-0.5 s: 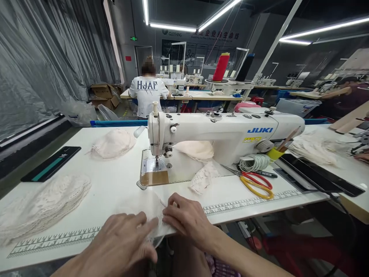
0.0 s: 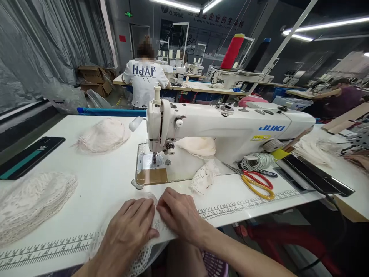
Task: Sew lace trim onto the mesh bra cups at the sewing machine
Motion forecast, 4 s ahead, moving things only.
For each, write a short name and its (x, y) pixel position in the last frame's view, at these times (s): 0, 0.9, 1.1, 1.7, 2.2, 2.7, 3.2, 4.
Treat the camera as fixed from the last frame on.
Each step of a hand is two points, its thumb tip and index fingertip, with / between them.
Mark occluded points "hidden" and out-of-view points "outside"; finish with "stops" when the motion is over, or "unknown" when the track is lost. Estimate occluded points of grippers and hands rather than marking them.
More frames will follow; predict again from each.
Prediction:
white mesh bra cup with lace trim: (141, 242) (150, 233) (150, 237) (146, 235) (131, 233) (131, 231) (133, 232) (134, 229)
left hand: (156, 219)/(158, 208) (157, 215)/(158, 206) (156, 215)/(159, 204) (157, 211)/(159, 203) (162, 199)/(175, 190) (153, 193)/(164, 185) (151, 189)/(159, 187) (151, 185)/(159, 181)
right hand: (162, 203)/(162, 205) (183, 216)/(175, 212) (179, 227)/(177, 218) (176, 222)/(169, 222) (179, 221)/(170, 221) (177, 222)/(171, 222) (174, 221)/(170, 220) (174, 220)/(168, 220)

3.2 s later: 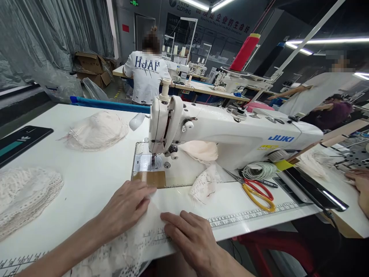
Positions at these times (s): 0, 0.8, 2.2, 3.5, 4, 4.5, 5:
white mesh bra cup with lace trim: (124, 246) (126, 243) (141, 168) (123, 175) (129, 227) outside outside
white mesh bra cup with lace trim: (204, 185) (204, 185) (204, 185) (204, 185) (204, 185) (201, 212) outside
left hand: (148, 195)/(157, 193) (148, 190)/(157, 185) (143, 159)/(150, 164) unknown
right hand: (173, 235)/(167, 232) (172, 234)/(165, 232) (148, 195)/(152, 177) (128, 189)/(131, 176) unknown

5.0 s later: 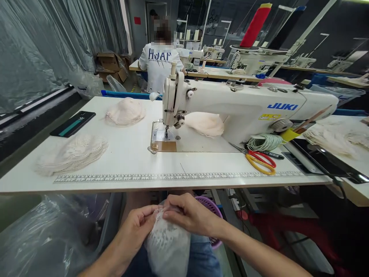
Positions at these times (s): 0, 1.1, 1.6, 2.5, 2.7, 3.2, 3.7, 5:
white mesh bra cup with lace trim: (167, 242) (156, 239) (154, 229) (148, 237) (146, 239) (153, 242) (151, 240) (151, 248)
white mesh bra cup with lace trim: (168, 235) (158, 237) (156, 228) (150, 235) (148, 237) (155, 241) (152, 238) (152, 247)
left hand: (166, 211)/(172, 208) (142, 233)/(145, 240) (144, 222)/(147, 231) (149, 238)/(142, 249) (147, 240)/(138, 250) (146, 244)/(143, 253) (147, 248)/(143, 254) (154, 245)/(151, 250)
right hand: (164, 216)/(166, 218) (168, 233)/(171, 232) (168, 219)/(168, 220) (157, 239)/(156, 237) (156, 242)/(156, 239) (167, 236)/(160, 241) (162, 245)/(160, 239) (158, 251)/(159, 248)

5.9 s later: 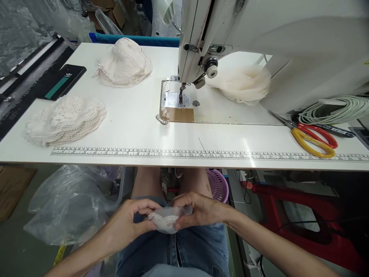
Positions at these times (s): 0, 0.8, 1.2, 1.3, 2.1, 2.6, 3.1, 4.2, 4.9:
white mesh bra cup with lace trim: (165, 220) (167, 220) (163, 223) (163, 223) (165, 221) (164, 221) (160, 229) (161, 228) (169, 232)
white mesh bra cup with lace trim: (166, 219) (168, 219) (164, 222) (164, 223) (166, 220) (164, 216) (162, 228) (163, 227) (170, 231)
left hand: (160, 223)/(163, 214) (164, 222)/(160, 225) (161, 230)/(159, 229) (165, 233)/(161, 231) (161, 222)/(154, 231) (156, 226)/(147, 235) (156, 230)/(148, 238) (150, 227)/(142, 239) (168, 238)/(162, 238)
right hand: (176, 231)/(176, 225) (178, 231)/(175, 226) (173, 234)/(171, 229) (172, 235)/(171, 230) (177, 238)/(174, 228) (178, 239)/(174, 228) (181, 235)/(177, 229) (187, 238)/(178, 229) (177, 240)/(173, 233)

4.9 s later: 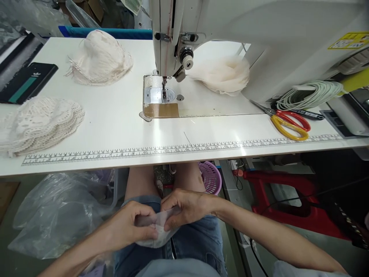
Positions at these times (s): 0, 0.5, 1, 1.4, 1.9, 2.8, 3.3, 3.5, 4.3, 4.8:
white mesh bra cup with lace trim: (159, 229) (156, 222) (156, 223) (162, 222) (160, 215) (158, 211) (159, 215) (157, 211) (162, 216) (163, 221)
white mesh bra cup with lace trim: (160, 228) (158, 220) (158, 222) (163, 220) (161, 214) (159, 210) (160, 213) (158, 210) (162, 212) (164, 220)
left hand: (158, 236)/(153, 236) (150, 226)/(141, 235) (148, 225)/(133, 236) (156, 223)/(149, 228) (156, 220)/(154, 218) (156, 213)/(156, 219) (157, 214)/(159, 219) (160, 220)/(160, 214) (163, 215)/(162, 222) (163, 215)/(160, 226)
right hand: (166, 236)/(163, 230) (179, 225)/(174, 218) (175, 213)/(176, 217) (167, 226)/(166, 221) (169, 229)/(169, 221) (167, 221)/(170, 219) (162, 225)/(167, 220) (162, 225)/(169, 218) (168, 231)/(173, 224) (166, 230)/(170, 225)

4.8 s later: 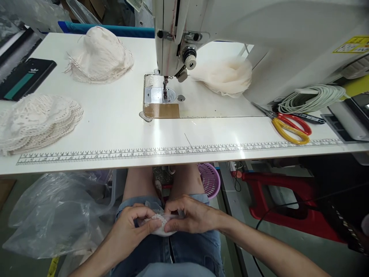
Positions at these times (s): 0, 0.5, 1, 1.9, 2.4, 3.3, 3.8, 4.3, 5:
white mesh bra cup with lace trim: (162, 224) (161, 221) (159, 218) (160, 220) (160, 217) (163, 223) (162, 223) (162, 222) (162, 219)
white mesh bra cup with lace trim: (163, 222) (162, 219) (159, 215) (161, 219) (161, 215) (163, 221) (163, 221) (163, 220) (163, 217)
left hand: (162, 217)/(158, 229) (160, 221)/(159, 226) (157, 217)/(157, 220) (160, 219)/(160, 225) (163, 216)/(163, 219) (164, 224)/(166, 223) (163, 221)/(164, 223) (161, 220)/(161, 227) (161, 218)/(159, 225)
right hand: (165, 233)/(169, 228) (167, 233)/(169, 225) (167, 235)/(168, 226) (162, 231)/(164, 225) (164, 225)/(166, 220) (164, 228)/(166, 223) (165, 234)/(167, 227) (165, 232)/(167, 227) (167, 230)/(172, 223)

